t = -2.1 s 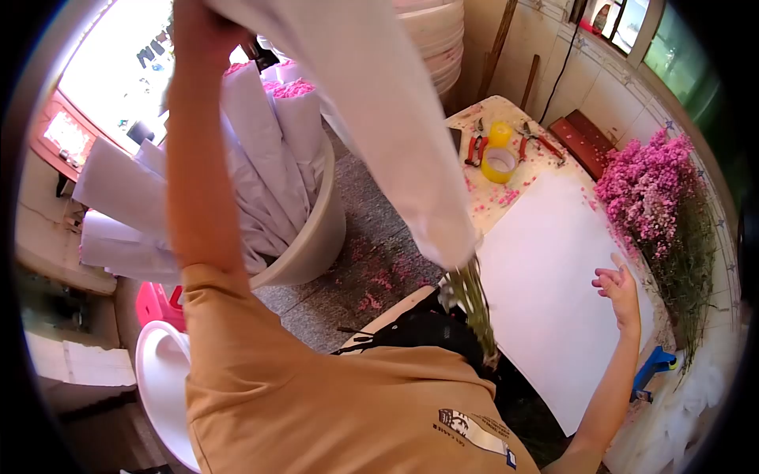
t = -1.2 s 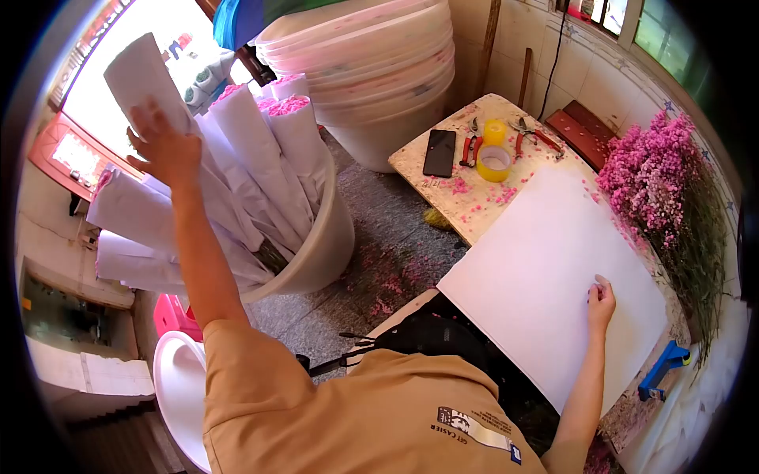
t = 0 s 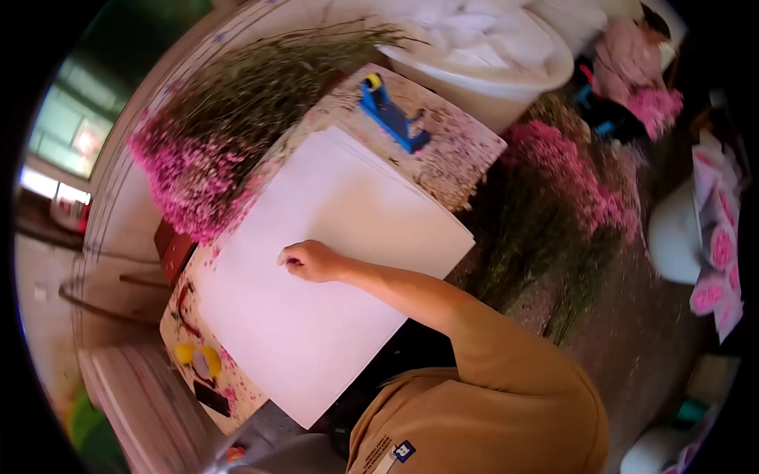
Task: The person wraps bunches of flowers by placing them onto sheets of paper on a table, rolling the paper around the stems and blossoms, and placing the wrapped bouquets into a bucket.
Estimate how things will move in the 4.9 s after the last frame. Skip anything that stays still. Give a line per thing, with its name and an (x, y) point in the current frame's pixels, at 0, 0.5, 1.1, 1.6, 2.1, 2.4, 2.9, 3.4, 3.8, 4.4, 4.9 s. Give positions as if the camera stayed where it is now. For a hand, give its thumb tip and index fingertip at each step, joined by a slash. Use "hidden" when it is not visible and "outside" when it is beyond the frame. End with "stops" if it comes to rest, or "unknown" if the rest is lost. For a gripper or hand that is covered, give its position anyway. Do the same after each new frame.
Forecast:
bunch of pink flowers: (522, 207) (522, 207) (522, 207) (531, 205) (565, 167) (576, 125) outside (335, 215) (324, 236) (319, 295) (305, 297)

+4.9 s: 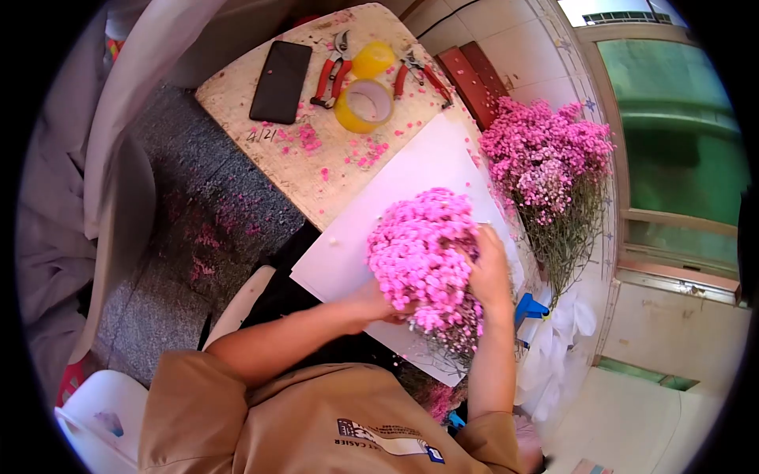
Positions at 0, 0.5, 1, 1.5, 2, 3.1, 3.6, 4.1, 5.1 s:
bunch of pink flowers: (432, 270) (424, 292) (416, 296) (418, 295) (423, 293) (429, 296) (428, 294) (431, 299) (434, 298)
left hand: (419, 311)/(417, 301) (398, 231)/(404, 217) (394, 247)/(394, 237) (365, 261)/(365, 254) (401, 254)/(395, 242) (417, 246)/(414, 233) (357, 246)/(377, 225) (416, 254)/(413, 246) (408, 267)/(404, 252)
right hand: (451, 247)/(464, 230) (421, 263)/(451, 235) (415, 269)/(446, 241) (414, 269)/(444, 242) (430, 262)/(459, 234) (433, 256)/(438, 249) (430, 252)/(436, 247) unknown

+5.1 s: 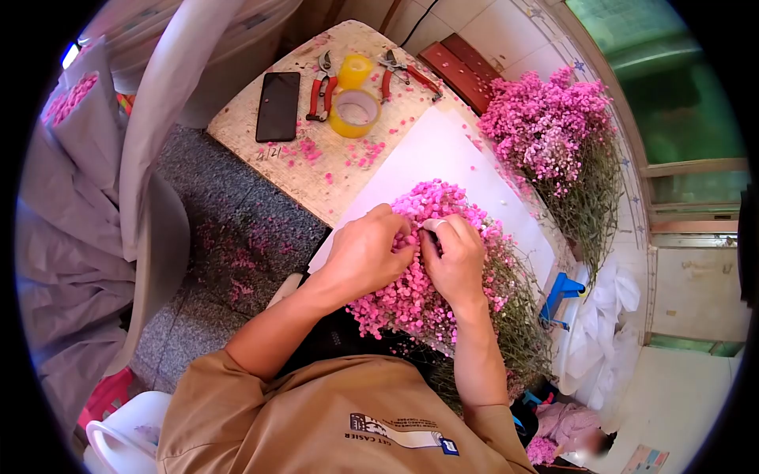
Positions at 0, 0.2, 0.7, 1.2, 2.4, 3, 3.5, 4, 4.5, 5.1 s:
bunch of pink flowers: (441, 275) (440, 275) (435, 276) (436, 275) (451, 275) (500, 285) (504, 311) (504, 311) (501, 302) (497, 298)
left hand: (407, 245)/(401, 231) (398, 234)/(396, 234) (382, 247)/(383, 238) (373, 214)/(380, 214) (402, 227)/(402, 224) (477, 191)/(464, 194) (490, 205)/(490, 204) (309, 319)/(319, 303) (420, 323)/(408, 320) (410, 329)/(404, 324)

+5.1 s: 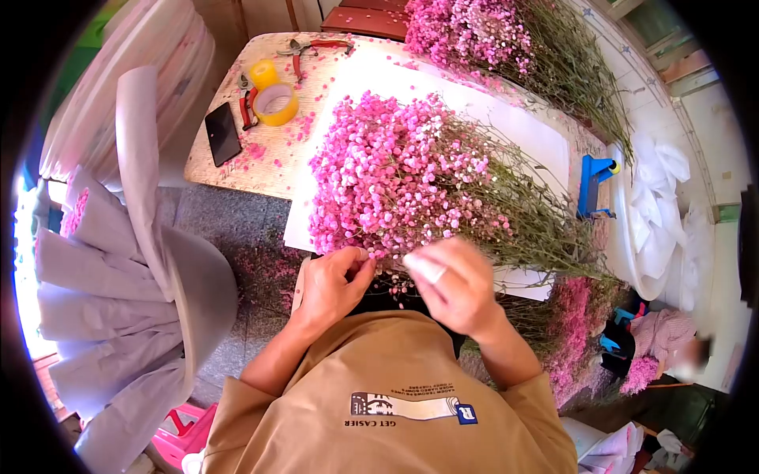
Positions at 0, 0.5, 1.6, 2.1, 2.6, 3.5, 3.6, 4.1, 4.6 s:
bunch of pink flowers: (433, 190) (441, 190) (440, 188) (443, 183) (421, 194) (410, 177) (400, 174) (392, 178) (385, 211)
left hand: (372, 262)/(366, 259) (371, 267)/(365, 268) (377, 261)/(369, 257) (366, 266)/(366, 264) (333, 312)/(319, 293) (372, 267)/(375, 245) (370, 278)/(375, 252) (373, 223)/(376, 203) (397, 236)/(404, 215)
right hand: (414, 268)/(412, 252) (402, 264)/(401, 254) (396, 268)/(401, 262) (408, 246)/(412, 240) (516, 170)/(528, 125) (499, 264)/(495, 186) (506, 265)/(500, 197) (399, 93)/(406, 106) (390, 217)/(405, 178)

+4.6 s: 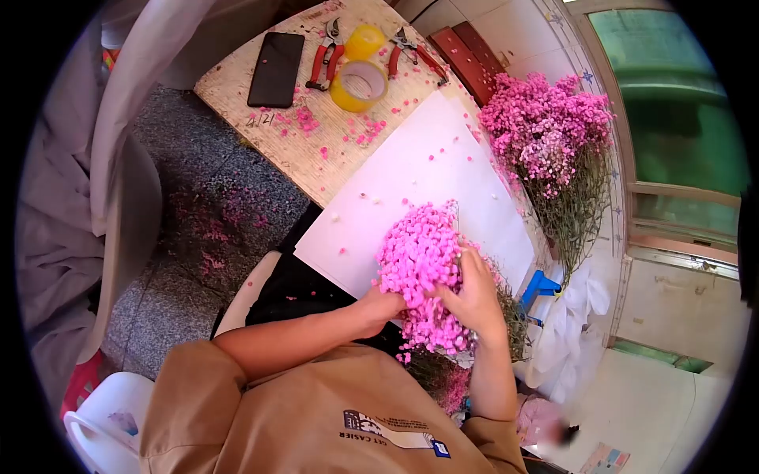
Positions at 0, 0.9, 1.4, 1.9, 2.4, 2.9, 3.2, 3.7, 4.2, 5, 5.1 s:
bunch of pink flowers: (436, 284) (435, 288) (431, 296) (397, 263) (399, 253) (431, 300) (459, 300) (495, 271) (483, 266) (466, 259) (459, 265)
white wrapping paper sheet: (415, 219) (415, 219) (415, 219) (421, 220) (424, 215) (436, 218) (436, 231) (415, 262) (419, 239) (400, 266) (393, 278)
left hand: (423, 301)/(428, 281) (419, 270)/(421, 267) (367, 323)/(373, 315) (373, 324)/(374, 311) (357, 319)/(358, 308) (386, 288)/(391, 274) (387, 268)/(393, 253) (416, 233)/(409, 213) (419, 241)/(478, 215) (407, 243)/(451, 224) (401, 251)/(442, 235)
right hand: (433, 288)/(457, 259) (421, 281)/(441, 244) (433, 280)/(442, 237) (394, 250)/(411, 207) (396, 238)/(404, 189) (386, 259)/(386, 206) (459, 241)/(474, 194) (427, 293)/(474, 240) (455, 246)/(456, 210) (458, 288)/(474, 256) (458, 293)/(470, 266)

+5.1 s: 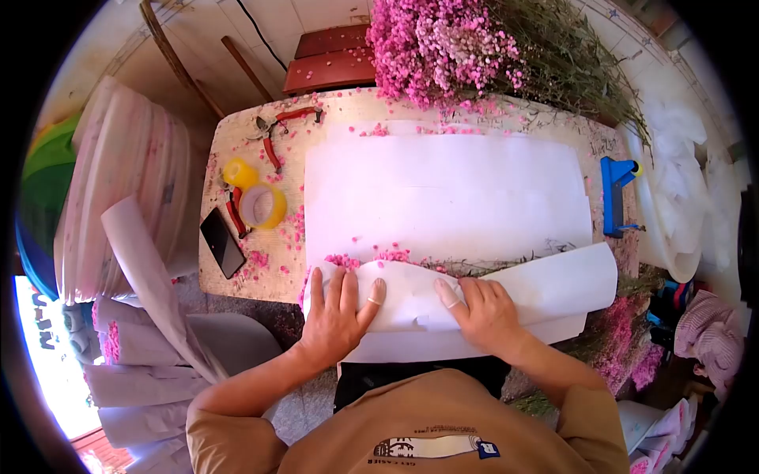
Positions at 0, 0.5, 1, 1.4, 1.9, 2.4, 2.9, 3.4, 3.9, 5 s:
white wrapping paper sheet: (451, 290) (452, 244) (455, 236) (461, 279) (482, 271) (481, 258) (451, 284) (427, 300) (434, 301) (459, 294)
left hand: (365, 311)/(379, 277) (368, 289)/(386, 231) (378, 269)/(397, 207) (380, 311)/(401, 262) (378, 291)/(401, 237) (396, 282)/(416, 246) (418, 318)/(430, 266) (424, 340)/(426, 311) (429, 340)/(429, 308) (426, 334)/(431, 288)
right hand: (463, 302)/(445, 275) (464, 268)/(439, 238) (459, 276)/(454, 211) (461, 314)/(459, 267) (461, 308)/(460, 245) (477, 280)/(482, 252) (472, 323)/(472, 297) (460, 332)/(446, 264) (459, 332)/(445, 260) (523, 346)/(532, 320)

